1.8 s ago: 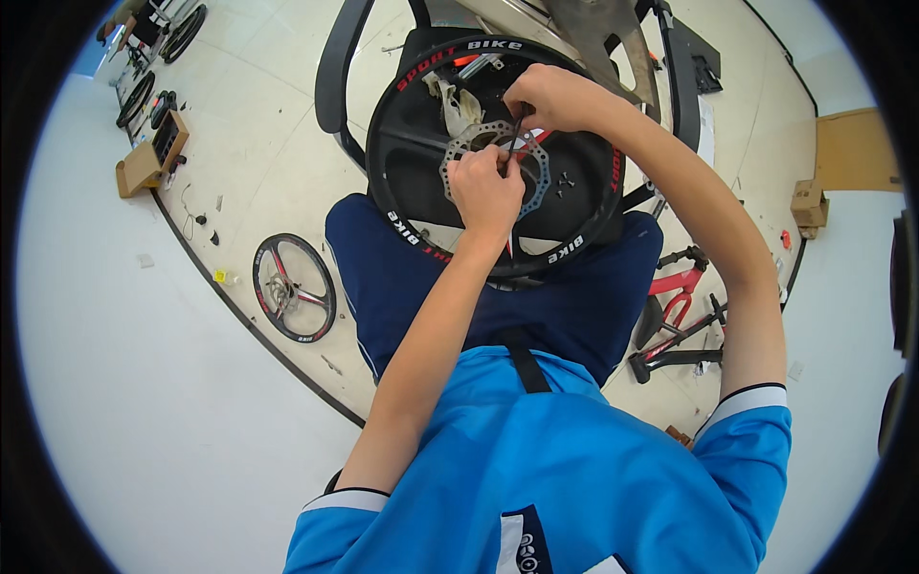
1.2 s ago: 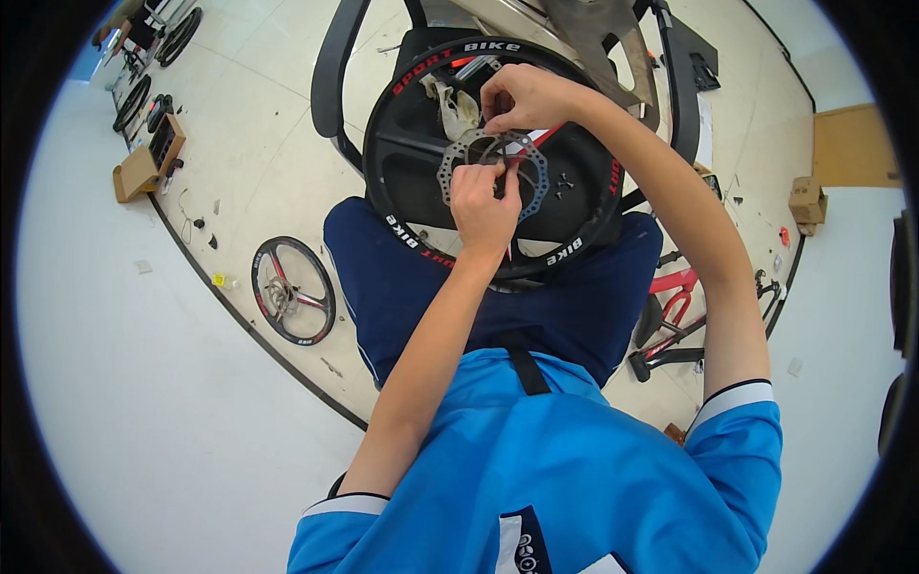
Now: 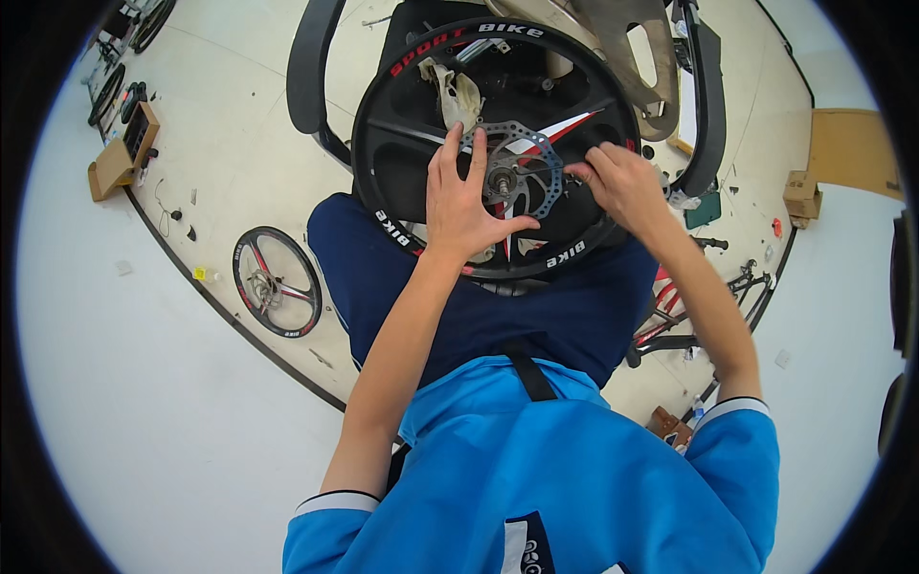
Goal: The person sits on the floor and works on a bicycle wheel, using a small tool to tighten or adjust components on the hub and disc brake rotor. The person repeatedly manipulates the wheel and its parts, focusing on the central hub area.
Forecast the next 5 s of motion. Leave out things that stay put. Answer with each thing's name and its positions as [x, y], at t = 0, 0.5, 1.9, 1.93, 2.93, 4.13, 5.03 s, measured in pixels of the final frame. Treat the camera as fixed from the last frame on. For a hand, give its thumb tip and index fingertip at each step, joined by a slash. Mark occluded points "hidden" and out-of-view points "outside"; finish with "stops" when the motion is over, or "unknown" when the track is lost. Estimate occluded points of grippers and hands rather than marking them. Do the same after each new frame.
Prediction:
left hand: [536, 223]/[482, 128] [530, 210]/[472, 114] [462, 126]/[466, 136] [463, 127]/[467, 138] [364, 145]/[346, 155] [454, 132]/[467, 158] [453, 136]/[465, 162]
right hand: [570, 170]/[595, 170] [560, 147]/[565, 158] [523, 122]/[524, 135] [524, 123]/[524, 136] [529, 131]/[529, 153] [507, 141]/[520, 153] [506, 143]/[517, 147]

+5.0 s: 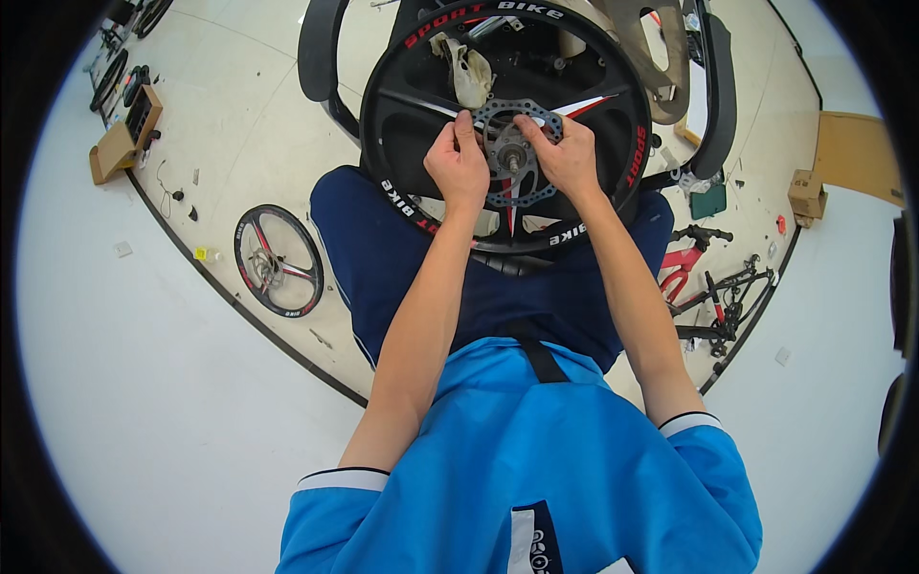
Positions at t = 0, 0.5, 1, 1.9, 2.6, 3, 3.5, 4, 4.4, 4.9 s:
left hand: [464, 112]/[475, 139] [462, 112]/[477, 140] [456, 101]/[464, 122] [465, 124]/[478, 133] [469, 126]/[483, 135] [467, 126]/[481, 134] [465, 124]/[483, 132] [463, 122]/[475, 130] [474, 128]/[479, 136] [464, 115]/[447, 112]
right hand: [517, 121]/[527, 126] [515, 119]/[533, 134] [576, 141]/[572, 165] [619, 76]/[631, 86] [619, 78]/[631, 89] [620, 78]/[630, 90] [621, 81]/[631, 90] [646, 91]/[659, 109] [570, 169]/[581, 168] [590, 150]/[581, 155]

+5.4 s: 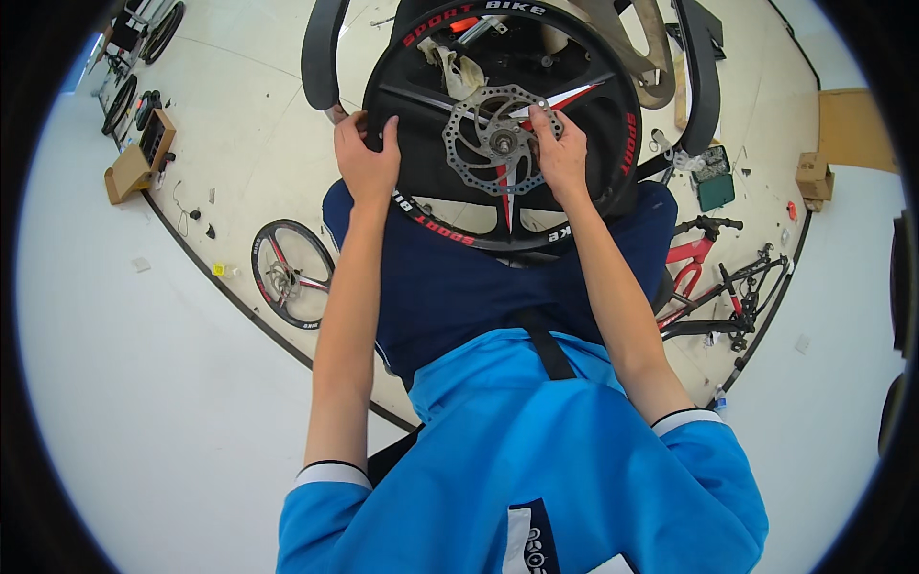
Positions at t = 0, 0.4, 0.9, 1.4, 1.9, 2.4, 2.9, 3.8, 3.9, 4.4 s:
black L-shaped hex key: hidden hidden hidden hidden [539, 216] [531, 207] [534, 186] [555, 188] stops
left hand: [394, 117]/[366, 113] [373, 127]/[364, 144] [373, 132]/[369, 144] [374, 129]/[368, 143] [539, 228]/[532, 211] [526, 209]/[523, 200] [504, 174]/[503, 169] [507, 163]/[502, 161] [507, 164]/[502, 159] [511, 166]/[510, 158]
right hand: [530, 107]/[528, 128] [538, 101]/[532, 116] [538, 96]/[531, 110] [564, 110]/[549, 132] [541, 203]/[548, 207] [536, 190]/[531, 204] [524, 177]/[521, 175] [562, 159]/[541, 171] [570, 158]/[546, 172] [557, 181]/[547, 168]

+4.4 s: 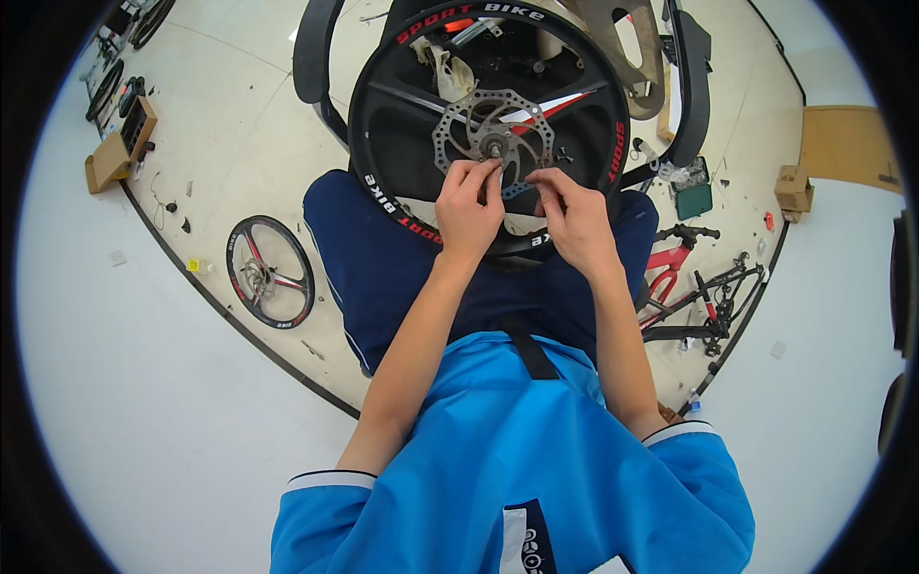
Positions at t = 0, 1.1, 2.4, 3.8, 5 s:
black L-shaped hex key: [543, 192] [550, 175] [530, 186] [527, 183] [528, 157]
right hand: [545, 187]/[534, 174] [523, 174]/[518, 163] [507, 181]/[510, 163] [519, 181]/[521, 166] [535, 166]/[540, 150]

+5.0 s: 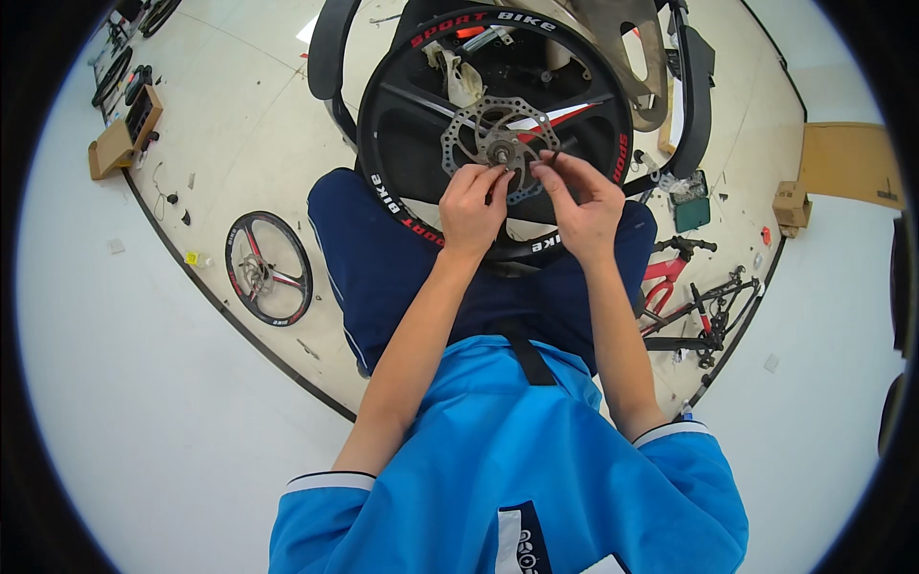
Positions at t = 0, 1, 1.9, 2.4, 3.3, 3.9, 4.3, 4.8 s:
black L-shaped hex key: [533, 164] [523, 171] [523, 151] [504, 212] [535, 197] [540, 189] [531, 191] [523, 200]
left hand: [507, 176]/[501, 169] [503, 176]/[502, 166] [509, 178]/[504, 173] [498, 179]/[498, 170] [519, 221]/[517, 209] [521, 194]/[516, 183] [524, 196]/[522, 184] [509, 201]/[518, 186]
right hand: [540, 173]/[545, 158] [537, 177]/[528, 165] [535, 151]/[534, 132] [505, 236]/[508, 232] [507, 217]/[507, 205] [509, 188]/[508, 167] stops

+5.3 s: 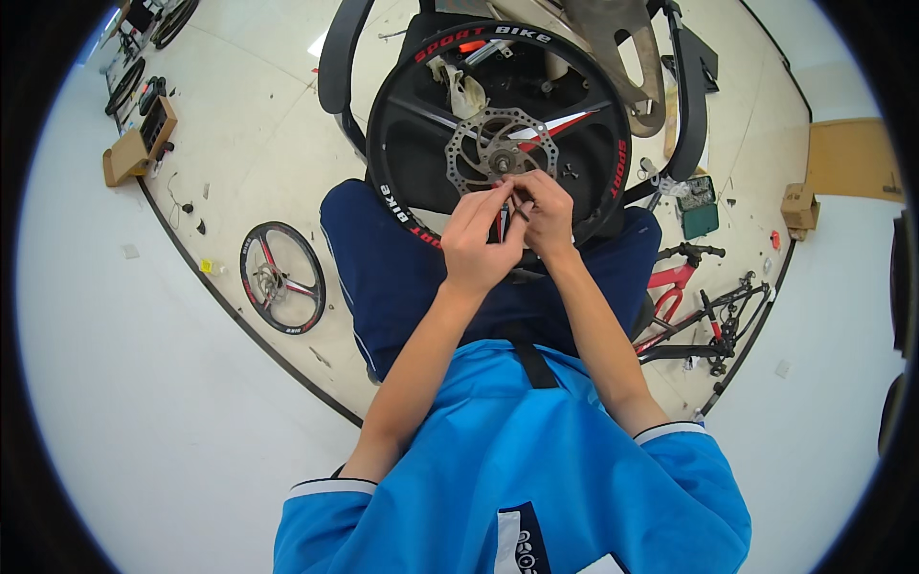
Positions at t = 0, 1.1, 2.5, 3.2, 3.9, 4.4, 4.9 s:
black L-shaped hex key: [518, 205] [509, 192] [510, 197] [490, 190] [498, 194] [497, 200] [491, 187]
left hand: [510, 207]/[510, 185] [490, 208]/[515, 189] [514, 214]/[510, 191] [498, 207]/[491, 190] [497, 197]/[489, 187] [516, 222]/[505, 201] [480, 201]/[484, 191]

